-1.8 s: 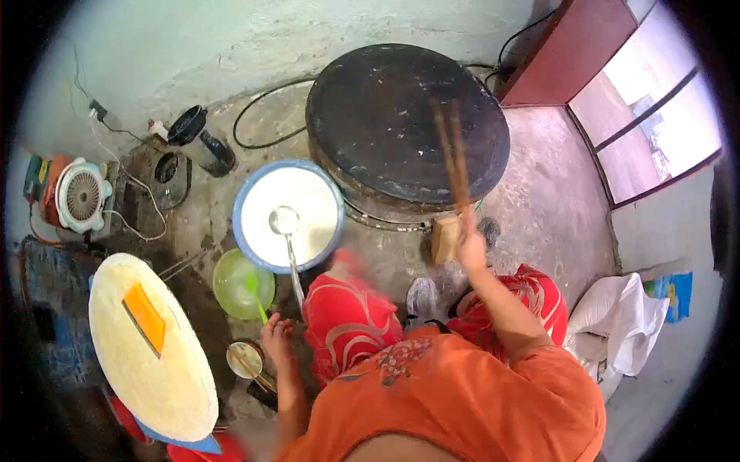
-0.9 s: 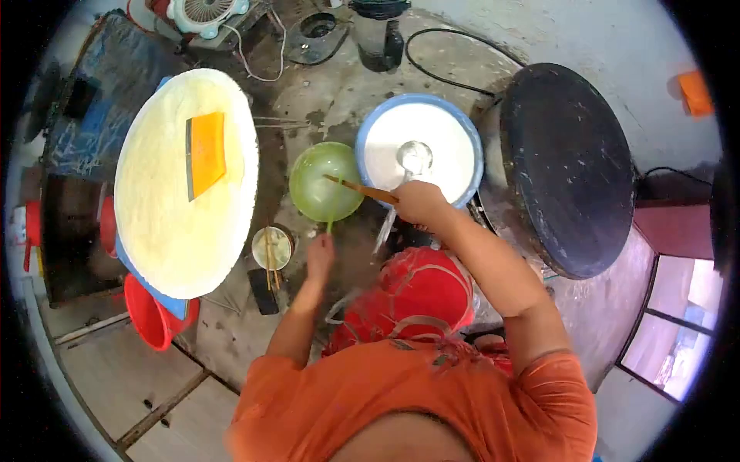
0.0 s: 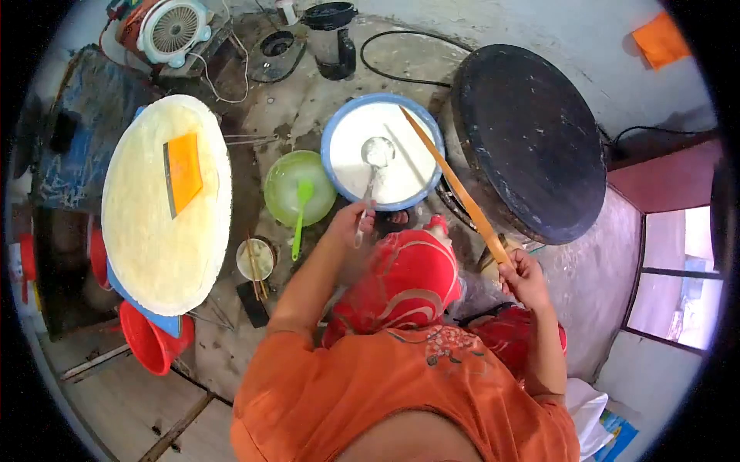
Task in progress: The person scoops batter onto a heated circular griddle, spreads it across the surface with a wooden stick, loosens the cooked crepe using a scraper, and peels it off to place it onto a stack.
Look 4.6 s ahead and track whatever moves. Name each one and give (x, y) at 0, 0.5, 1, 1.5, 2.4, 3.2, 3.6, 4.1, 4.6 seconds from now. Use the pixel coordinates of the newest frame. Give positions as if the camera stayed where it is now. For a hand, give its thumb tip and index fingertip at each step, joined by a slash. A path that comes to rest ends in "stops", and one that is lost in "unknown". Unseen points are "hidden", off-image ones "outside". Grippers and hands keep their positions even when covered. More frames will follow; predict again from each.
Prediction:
long wooden spreading stick: (458, 188) (489, 184) (482, 191) (479, 191) (484, 198) (493, 199) (494, 201) (499, 200) (493, 202)
metal ladle: (370, 188) (343, 167) (297, 204) (315, 216) (353, 174) (374, 178) (357, 180) (382, 180) (380, 188)
left hand: (367, 202)/(375, 203) (326, 210)/(353, 210) (301, 228)/(305, 228) (317, 230)/(318, 234) (344, 210)/(340, 203) (360, 201)/(356, 201) (351, 210)/(346, 210) (368, 203)/(362, 203) (373, 208)/(377, 211)
right hand: (500, 266)/(505, 267) (514, 270)/(517, 272) (509, 276)/(512, 277) (506, 274)/(509, 274) (510, 280)/(514, 277) (515, 279)/(519, 275) (518, 283)/(523, 279) stops

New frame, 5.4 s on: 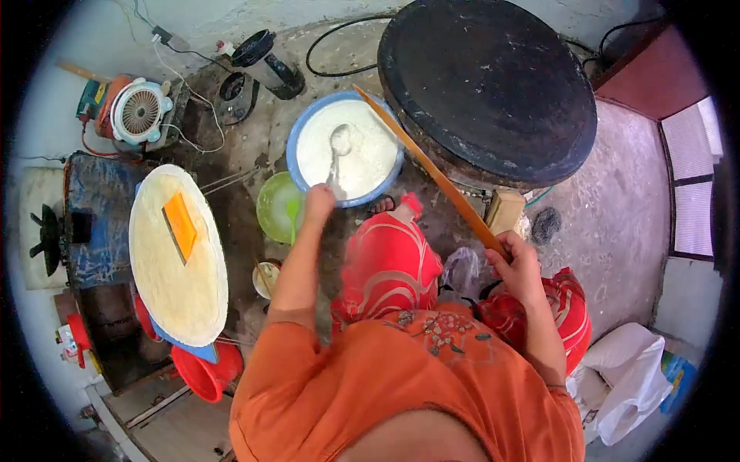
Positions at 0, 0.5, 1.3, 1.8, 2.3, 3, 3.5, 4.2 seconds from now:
metal ladle: (334, 167) (357, 176) (350, 179) (326, 179) (348, 189) (356, 191) (326, 181) (341, 190)
left hand: (328, 192)/(327, 195) (343, 205)/(341, 207) (335, 205)/(332, 207) (312, 208)/(311, 210) (330, 211)/(329, 216) (344, 209)/(352, 214) (317, 216)/(315, 219) (334, 217)/(331, 222)

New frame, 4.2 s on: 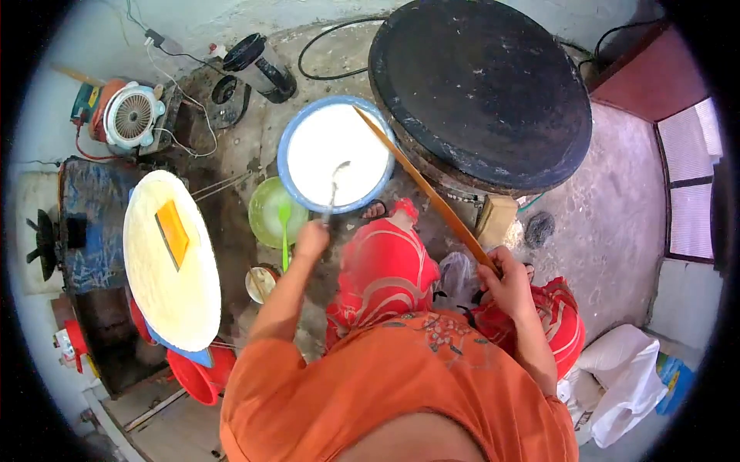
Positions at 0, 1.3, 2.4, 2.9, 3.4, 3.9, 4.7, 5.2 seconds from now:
long wooden spreading stick: (428, 187) (424, 184) (421, 184) (424, 177) (430, 165) (455, 167) (494, 106) (448, 76)
metal ladle: (332, 196) (343, 186) (335, 193) (341, 201) (297, 197) (321, 193) (334, 81) (396, 74)
left hand: (324, 224)/(322, 228) (328, 214)/(326, 214) (315, 224)/(313, 225) (326, 218)/(336, 221) (280, 233)/(297, 229) (310, 219)/(317, 209) (329, 115)/(330, 97) (408, 95)/(392, 81)
right hand: (483, 269)/(489, 262) (481, 268)/(487, 259) (479, 264)/(483, 256) (479, 261)/(484, 255) (491, 250)/(487, 253) (493, 265)/(496, 253) (546, 198)/(549, 165) (501, 132)/(491, 105)

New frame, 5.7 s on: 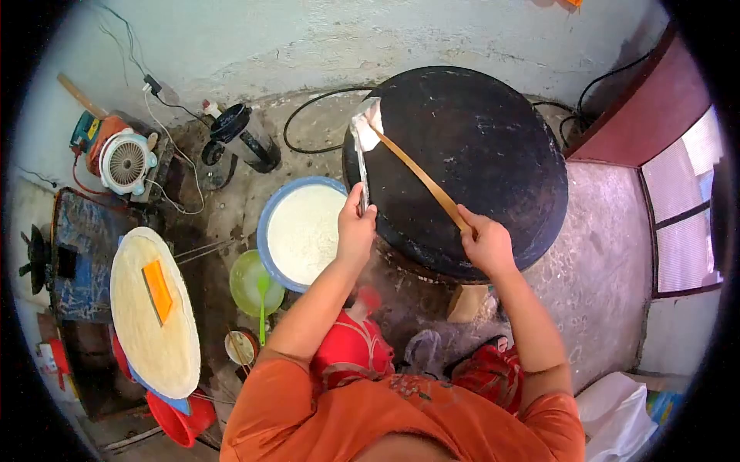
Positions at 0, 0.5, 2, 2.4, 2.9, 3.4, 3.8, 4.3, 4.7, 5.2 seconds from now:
long wooden spreading stick: (423, 177) (411, 197) (398, 144) (443, 124) (458, 129) (472, 116) (499, 121) (487, 138) (492, 123) (545, 157)
metal ladle: (362, 167) (352, 111) (307, 250) (307, 250) (306, 249) (309, 249) (309, 248) (303, 247) (304, 248) (285, 254)
left hand: (376, 207)/(366, 183) (344, 124)/(356, 116) (298, 271)/(309, 261) (297, 270)/(309, 262) (297, 271)/(308, 261) (298, 271)/(310, 263) (295, 269)/(308, 261) (294, 269)/(305, 261) (295, 269)/(305, 261) (278, 273)/(288, 261)
right hand: (469, 230)/(462, 208) (475, 250)/(457, 223) (439, 190)/(431, 166) (471, 175)/(470, 148) (470, 174)/(473, 154) (479, 153)/(486, 132) (507, 178)/(515, 153) (483, 193)/(500, 164) (487, 178)/(503, 156) (552, 205)/(551, 192)

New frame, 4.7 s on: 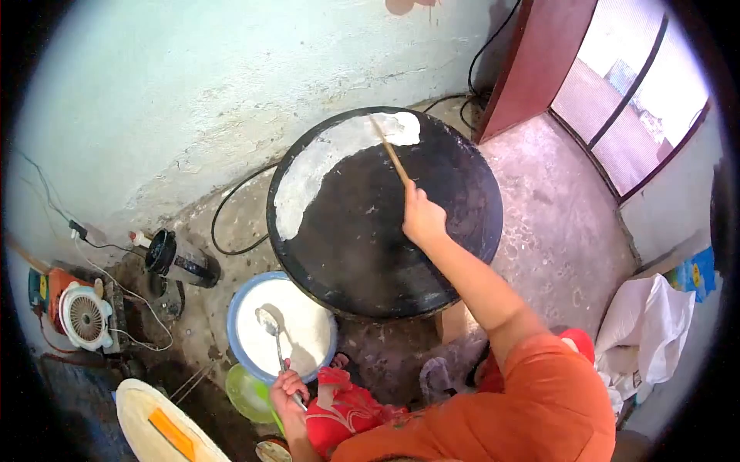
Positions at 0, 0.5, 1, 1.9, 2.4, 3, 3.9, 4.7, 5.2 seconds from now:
long wooden spreading stick: (394, 158) (457, 163) (454, 159) (423, 170) (393, 204) (385, 220) (380, 258) (303, 281) (298, 295)
metal ladle: (280, 350) (266, 363) (271, 371) (279, 373) (278, 376) (274, 382) (269, 391) (264, 402) (259, 403)
left hand: (281, 371)/(287, 361) (269, 382)/(271, 368) (274, 401)/(280, 384) (282, 399)/(289, 383) (280, 401)/(290, 385) (277, 403)/(285, 390) (272, 409)/(278, 397) (267, 420)/(274, 406) (263, 422)/(270, 408)
right hand: (412, 211)/(417, 183) (484, 202)/(477, 190) (475, 181)/(469, 176) (449, 200)/(445, 193) (426, 227)/(418, 220) (421, 245)/(414, 234) (436, 278)/(427, 267) (337, 332)/(333, 303) (325, 352)/(321, 318)

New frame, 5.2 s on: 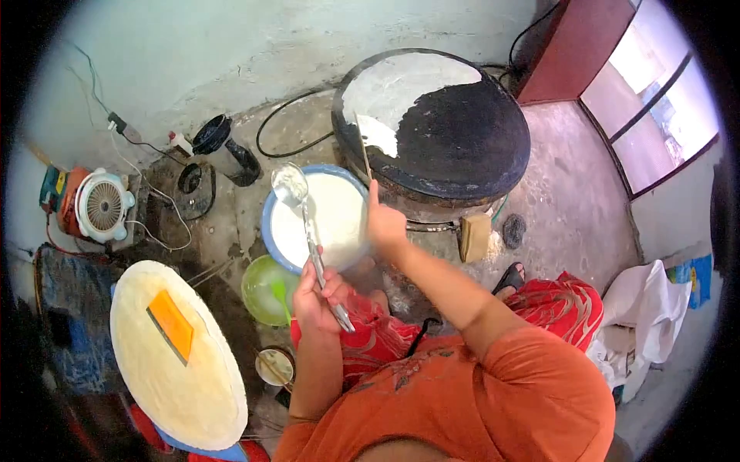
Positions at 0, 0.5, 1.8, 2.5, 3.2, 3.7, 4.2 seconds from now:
long wooden spreading stick: (364, 156) (403, 166) (474, 213) (517, 178) (514, 188) (534, 147) (527, 115)
metal ladle: (311, 240) (311, 248) (332, 237) (347, 230) (358, 214) (370, 201) (378, 189)
left hand: (307, 266)/(321, 248) (304, 270)/(316, 254) (325, 255)/(338, 243) (340, 250)/(352, 237) (355, 232)/(365, 220) (365, 220)/(376, 209) (376, 208)/(385, 197)
right hand: (375, 217)/(379, 181) (399, 226)/(414, 192) (476, 232)/(478, 212) (533, 218)/(530, 202) (539, 215)/(531, 194) (553, 170)/(544, 159) (542, 131)/(532, 119)

